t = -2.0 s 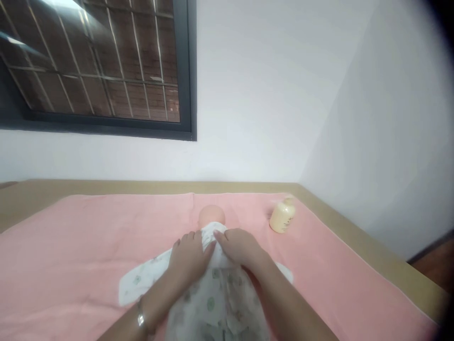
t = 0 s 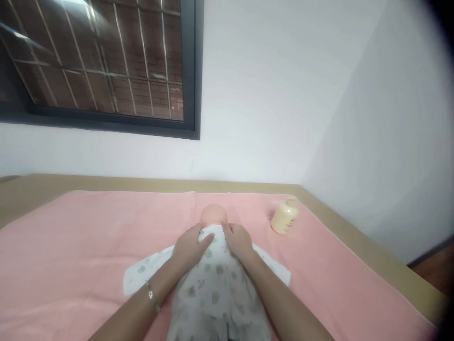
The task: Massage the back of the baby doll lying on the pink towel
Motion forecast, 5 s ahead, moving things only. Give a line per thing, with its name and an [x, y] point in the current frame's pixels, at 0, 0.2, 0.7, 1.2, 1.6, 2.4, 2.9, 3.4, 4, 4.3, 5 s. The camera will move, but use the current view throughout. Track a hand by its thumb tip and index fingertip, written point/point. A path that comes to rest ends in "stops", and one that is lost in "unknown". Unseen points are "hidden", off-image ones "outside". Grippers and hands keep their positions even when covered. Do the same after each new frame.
left hand: [211, 232]/[205, 236] [210, 230]/[208, 232] [256, 319]/[259, 324] [258, 315]/[267, 320] [255, 313]/[264, 325] [255, 316]/[253, 322] [254, 313]/[251, 319] unknown
right hand: [226, 221]/[225, 238] [228, 218]/[228, 234] [208, 246]/[199, 250] [200, 257]/[195, 237] unknown

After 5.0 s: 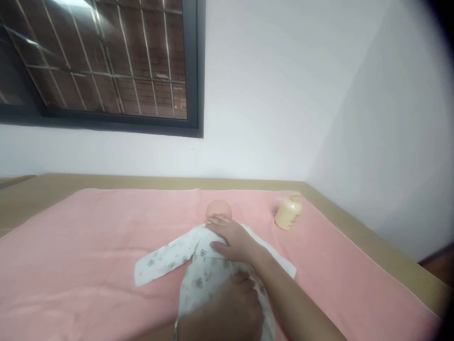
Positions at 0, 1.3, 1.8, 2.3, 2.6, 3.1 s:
baby doll in white patterned pajamas: [220, 266] [219, 256] stops
left hand: [262, 310]/[259, 316] [241, 292]/[239, 303] [186, 207]/[182, 202] [183, 201]/[177, 196] [185, 198]/[179, 194] unknown
right hand: [212, 246]/[205, 227] [225, 245]/[217, 231] [243, 211]/[244, 203] [235, 205]/[236, 199] [234, 203]/[236, 197] unknown

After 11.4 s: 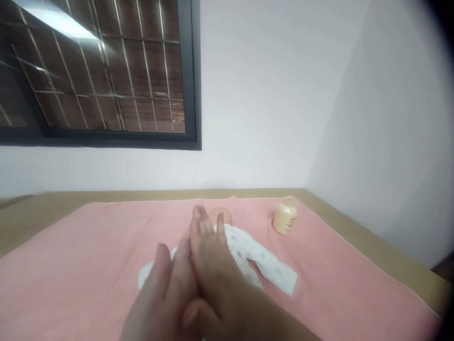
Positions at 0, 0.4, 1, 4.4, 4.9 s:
baby doll in white patterned pajamas: [238, 258] [238, 258] [238, 258] [214, 275] [216, 273]
right hand: [174, 311]/[192, 225] [182, 336]/[195, 230] [227, 223]/[212, 207] [205, 284]/[204, 250] [211, 278]/[212, 245]

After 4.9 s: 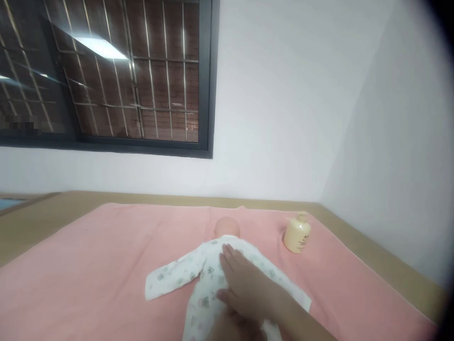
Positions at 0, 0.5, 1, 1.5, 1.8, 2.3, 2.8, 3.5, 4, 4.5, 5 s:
left hand: [260, 330]/[257, 330] [263, 329]/[258, 334] [264, 331]/[258, 335] [265, 338]/outside [233, 296]/[241, 282] [223, 239]/[211, 237] [227, 236]/[216, 245] [217, 241]/[215, 247] [223, 239]/[215, 245] [222, 255]/[213, 244] [228, 243]/[218, 244]
right hand: [219, 291]/[220, 256] [220, 263]/[221, 241] [219, 264]/[211, 253] [218, 261]/[213, 243] [229, 253]/[233, 238] [231, 262]/[228, 245] [230, 234]/[237, 246] [230, 248]/[234, 249] [234, 245]/[237, 251] [236, 245]/[238, 255] [238, 239]/[238, 248]

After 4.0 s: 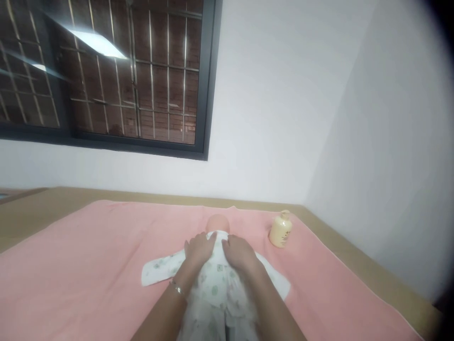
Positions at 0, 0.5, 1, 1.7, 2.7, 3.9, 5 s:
left hand: [216, 233]/[208, 240] [215, 247]/[206, 238] [220, 237]/[210, 239] [220, 244]/[210, 240] [223, 241]/[212, 242] stops

